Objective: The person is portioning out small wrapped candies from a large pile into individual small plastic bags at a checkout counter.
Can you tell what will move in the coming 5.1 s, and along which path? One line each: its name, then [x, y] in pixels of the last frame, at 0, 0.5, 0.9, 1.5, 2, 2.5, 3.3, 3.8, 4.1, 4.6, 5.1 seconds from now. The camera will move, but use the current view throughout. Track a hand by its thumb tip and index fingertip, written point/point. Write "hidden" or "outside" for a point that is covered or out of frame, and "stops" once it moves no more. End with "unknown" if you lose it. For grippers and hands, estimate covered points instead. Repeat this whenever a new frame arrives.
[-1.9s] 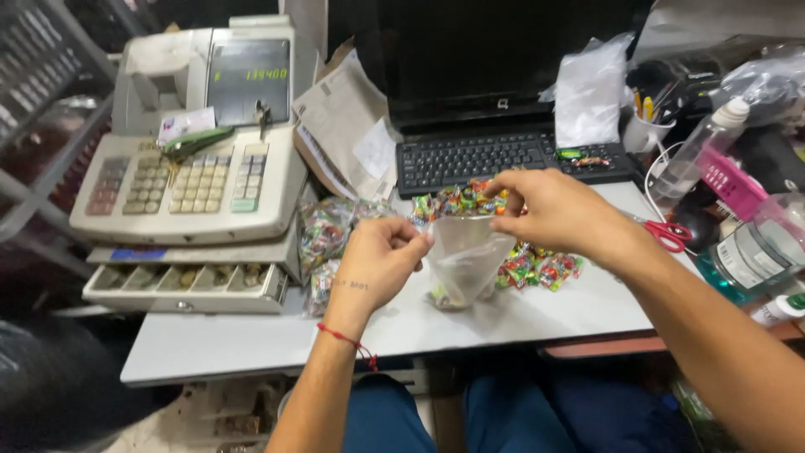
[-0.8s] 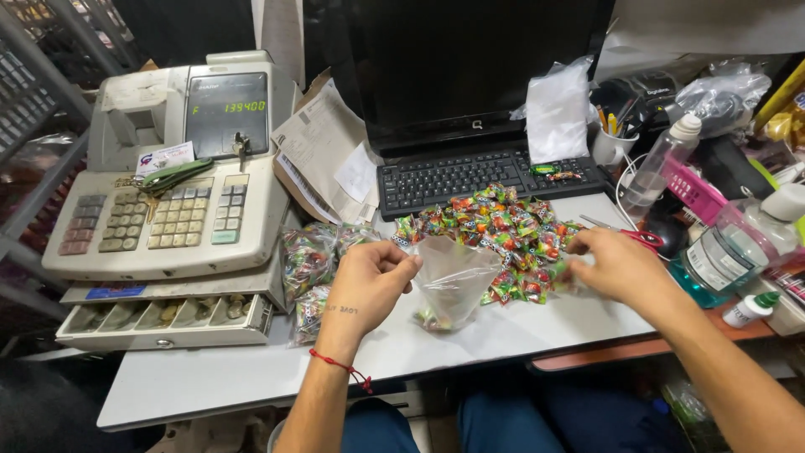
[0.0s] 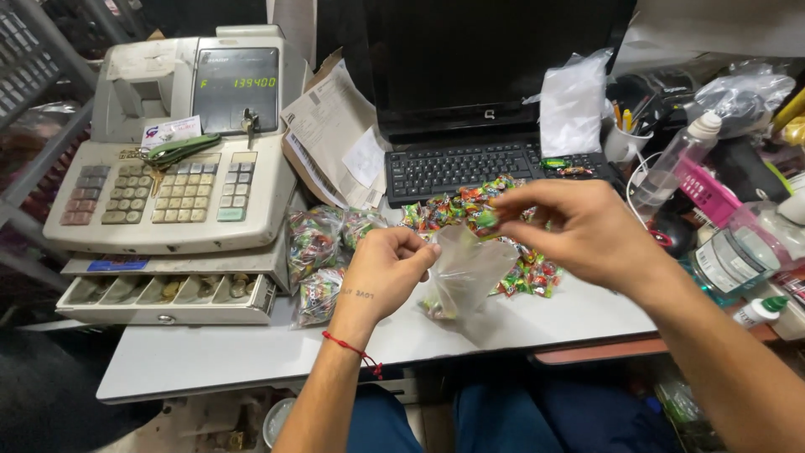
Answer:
green and silver wrapped candy: hidden hidden [614, 277] [455, 239] hidden hidden hidden hidden hidden hidden hidden
red and yellow wrapped candy: hidden hidden hidden hidden hidden [551, 277] [470, 206] hidden hidden hidden hidden
green and orange wrapped candy: hidden hidden hidden hidden hidden hidden hidden hidden [558, 260] [573, 271] [588, 282]
right hand: [501, 228]/[492, 208] [500, 228]/[484, 189] [596, 293]/[599, 272] [465, 247]/[452, 206] [507, 204]/[503, 190] [542, 289]/[542, 273] [495, 210]/[485, 207] [528, 202]/[527, 199] [560, 264]/[552, 254] [559, 276]/[568, 271] [582, 297]/[575, 279]

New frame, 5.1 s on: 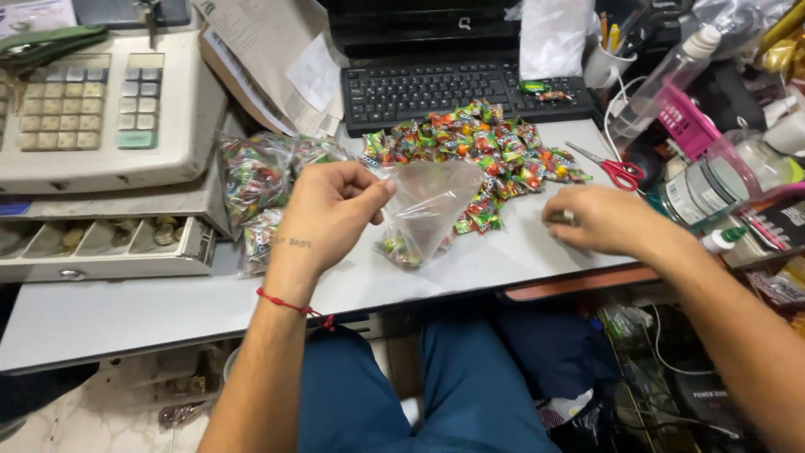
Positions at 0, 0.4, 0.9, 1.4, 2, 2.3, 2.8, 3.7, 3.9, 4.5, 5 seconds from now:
green and orange wrapped candy: [562, 218] [460, 128] hidden hidden hidden hidden hidden hidden hidden hidden hidden
red and dark green wrapped candy: hidden hidden hidden [498, 224] [539, 122] [473, 142] hidden hidden hidden hidden hidden
green wrapped candy: hidden hidden hidden hidden hidden hidden hidden [525, 218] [545, 161] [431, 175] hidden
left hand: [389, 190]/[389, 201] [391, 186]/[379, 211] [391, 182]/[379, 208] [402, 189]/[400, 201] [402, 184]/[393, 209] [395, 184]/[386, 209] [389, 181]/[380, 208] [406, 190]/[403, 200] [403, 188]/[402, 198] [395, 182]/[385, 208] [388, 183]/[387, 194]
right hand: [555, 234]/[548, 215] [459, 154]/[438, 83] [496, 166]/[495, 154] [499, 238]/[499, 218] [551, 131]/[541, 140] [485, 149]/[473, 141] [478, 154]/[475, 153] [515, 231]/[514, 217] [543, 169]/[538, 154] [446, 185]/[431, 175] [518, 144]/[513, 134]

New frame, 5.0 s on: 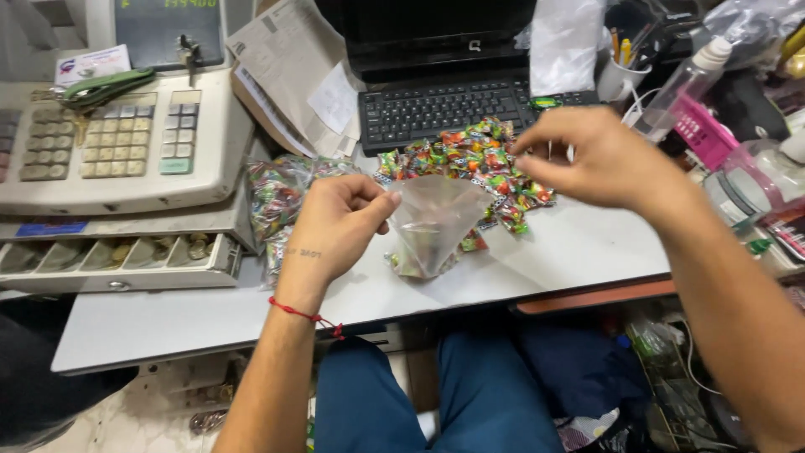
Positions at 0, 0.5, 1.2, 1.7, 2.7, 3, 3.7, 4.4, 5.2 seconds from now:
red and green wrapped candy: hidden [516, 217] [539, 108] hidden hidden hidden hidden hidden hidden
green and black wrapped candy: hidden hidden hidden hidden [539, 164] [560, 107] hidden hidden hidden
multicolored wrapped candy: hidden hidden hidden hidden hidden hidden hidden [515, 221] [461, 185]
right hand: [520, 161]/[515, 152] [506, 212]/[520, 216] [553, 87]/[546, 90] [437, 193]/[427, 193] [552, 173]/[543, 166] [582, 117]/[564, 111] [498, 189]/[490, 179] [515, 226]/[508, 216] [474, 180]/[475, 181]

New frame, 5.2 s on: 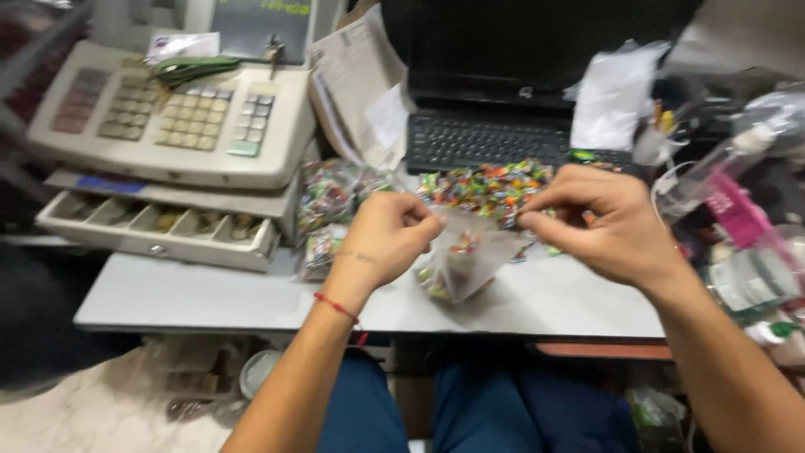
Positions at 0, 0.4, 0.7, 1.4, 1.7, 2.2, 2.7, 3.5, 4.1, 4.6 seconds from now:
orange wrapped candy: hidden hidden [542, 235] [612, 224] [638, 203] hidden hidden hidden hidden hidden
red and green wrapped candy: hidden hidden hidden hidden hidden hidden [539, 256] [689, 229] hidden hidden
right hand: [524, 218]/[525, 218] [529, 209]/[525, 199] [542, 253]/[534, 228] [614, 235]/[614, 215] [636, 219]/[646, 193] [490, 240]/[475, 214] [541, 264]/[538, 242] [710, 237]/[671, 220] [494, 256]/[483, 226] [575, 239]/[570, 217]

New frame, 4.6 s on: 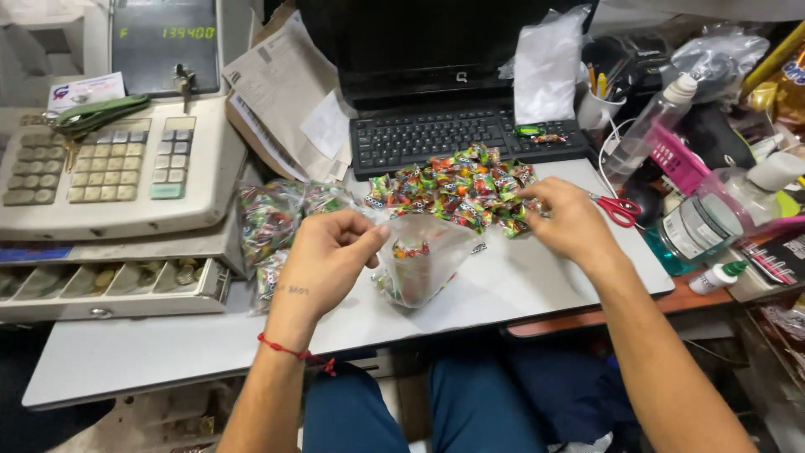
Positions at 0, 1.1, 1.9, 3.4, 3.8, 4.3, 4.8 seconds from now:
lime green wrapped candy: [528, 205] [564, 165] hidden hidden hidden hidden hidden
red wrapped candy: hidden [571, 248] [571, 248] [582, 149] hidden hidden hidden
left hand: [387, 236]/[386, 247] [383, 233]/[375, 256] [371, 231]/[362, 257] [390, 237]/[389, 246] [389, 237]/[388, 246] [387, 228]/[380, 256] [383, 226]/[375, 253]
right hand: [528, 215]/[519, 195] [575, 167]/[595, 123] [557, 219]/[555, 209] [575, 159]/[608, 106] [436, 229]/[418, 186] [559, 212]/[558, 191] [565, 201]/[572, 179]

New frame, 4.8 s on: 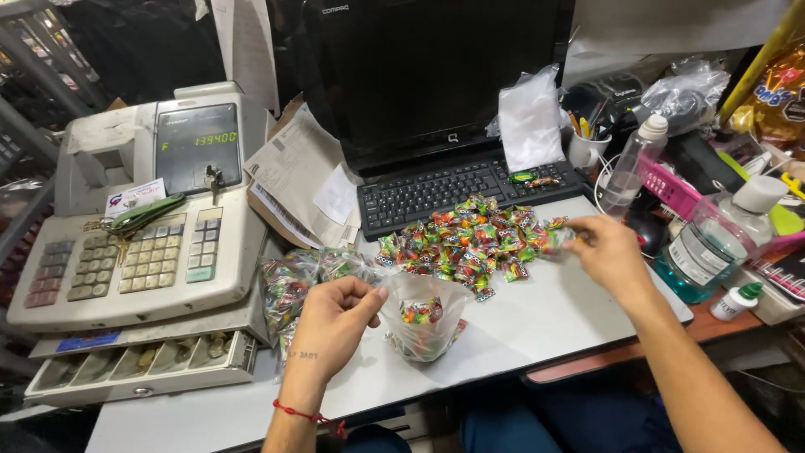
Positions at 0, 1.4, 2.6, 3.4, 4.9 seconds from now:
orange and green wrapped candy: [561, 237] [438, 282] hidden hidden hidden
green wrapped candy: hidden hidden [518, 266] [470, 267] hidden
left hand: [384, 289]/[378, 315] [389, 296]/[391, 303] [393, 297]/[395, 306] [391, 291]/[392, 299] [396, 286]/[391, 315]
right hand: [563, 243]/[566, 222] [447, 281]/[425, 237] [524, 264]/[517, 249] [481, 276]/[478, 232] [576, 264]/[554, 248]

